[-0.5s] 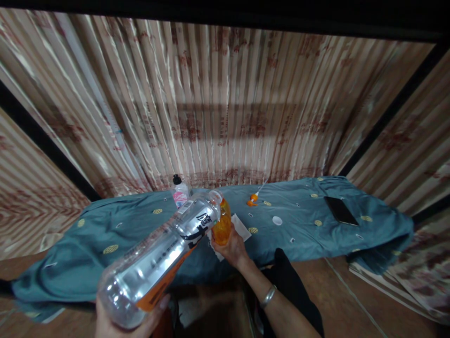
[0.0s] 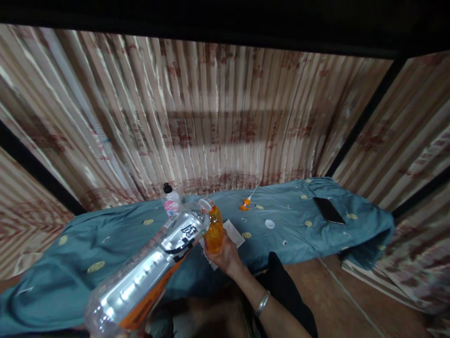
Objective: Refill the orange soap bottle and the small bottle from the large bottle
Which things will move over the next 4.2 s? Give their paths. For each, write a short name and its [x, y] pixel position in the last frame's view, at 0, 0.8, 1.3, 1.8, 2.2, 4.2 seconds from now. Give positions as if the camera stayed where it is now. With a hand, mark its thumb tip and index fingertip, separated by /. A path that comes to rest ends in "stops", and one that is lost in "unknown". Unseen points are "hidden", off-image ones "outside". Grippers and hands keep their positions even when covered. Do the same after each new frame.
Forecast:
large clear bottle with orange label: hidden [156, 265] [161, 259] [143, 252] [143, 251] hidden

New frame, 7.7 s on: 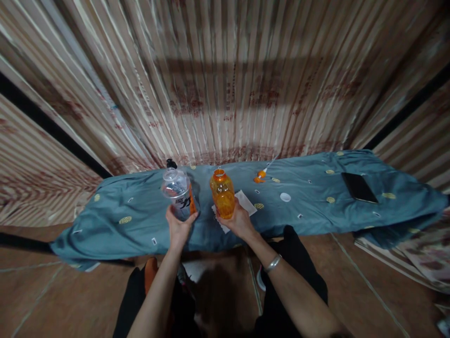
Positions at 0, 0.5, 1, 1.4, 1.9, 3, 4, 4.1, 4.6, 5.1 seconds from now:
white paper tissue: [243, 204] [243, 204] [243, 204] [243, 204] [243, 204] [243, 204] [243, 204] [243, 204] [234, 218] [237, 210]
left hand: [193, 209]/[175, 201] [186, 207]/[179, 203] [193, 211]/[183, 207] [196, 215]/[179, 207] [212, 226]/[204, 214] unknown
right hand: [218, 215]/[226, 198] [217, 216]/[227, 199] [218, 216]/[224, 204] [216, 215]/[225, 201] [218, 218]/[227, 198] [219, 220]/[226, 201] [245, 209]/[250, 200] [244, 211]/[246, 203] [240, 207]/[239, 205] [243, 202]/[242, 206]

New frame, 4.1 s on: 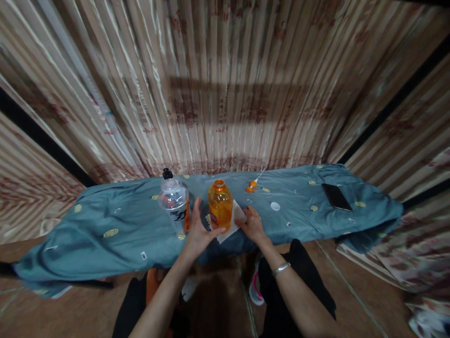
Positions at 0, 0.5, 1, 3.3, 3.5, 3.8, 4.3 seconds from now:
white paper tissue: [235, 218] [229, 227] [233, 219] [247, 210] [247, 207] [239, 205] [226, 218]
left hand: [223, 227]/[200, 198] [229, 222]/[212, 197] [227, 220]/[211, 199] [229, 218]/[220, 201] [220, 217]/[211, 201] [221, 213]/[210, 202] [221, 224]/[209, 200]
right hand: [238, 220]/[240, 212] [234, 216]/[233, 215] [238, 212]/[236, 216] [238, 223]/[234, 216] [231, 214]/[230, 213] [220, 227]/[220, 220] [219, 233]/[214, 221]

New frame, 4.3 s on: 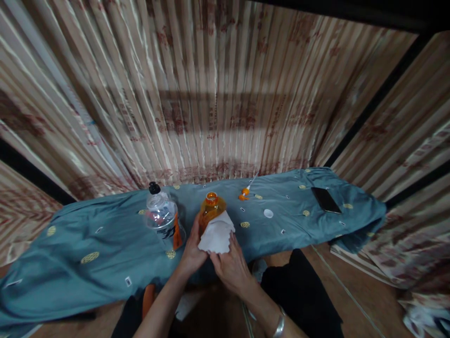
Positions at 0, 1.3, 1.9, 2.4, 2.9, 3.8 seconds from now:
white paper tissue: [217, 235] [219, 244] stops
orange pump head with tube: [245, 192] [259, 181] [327, 183] [264, 139] [214, 190] [214, 191]
right hand: [212, 249]/[207, 236] [258, 186]/[250, 176] [327, 191]/[323, 175] [265, 147]/[268, 133] [211, 203]/[217, 195] [207, 200]/[215, 195]

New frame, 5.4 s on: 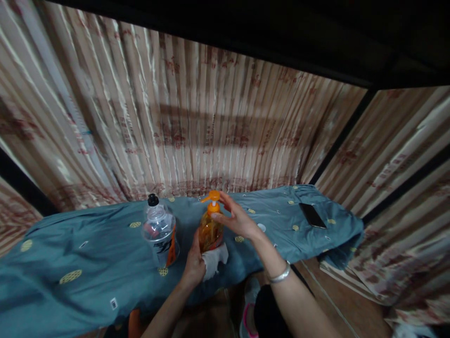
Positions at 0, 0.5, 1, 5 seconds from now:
right hand: [208, 216]/[211, 195] [205, 213]/[211, 210] [211, 216]/[206, 204] [215, 224]/[222, 204]

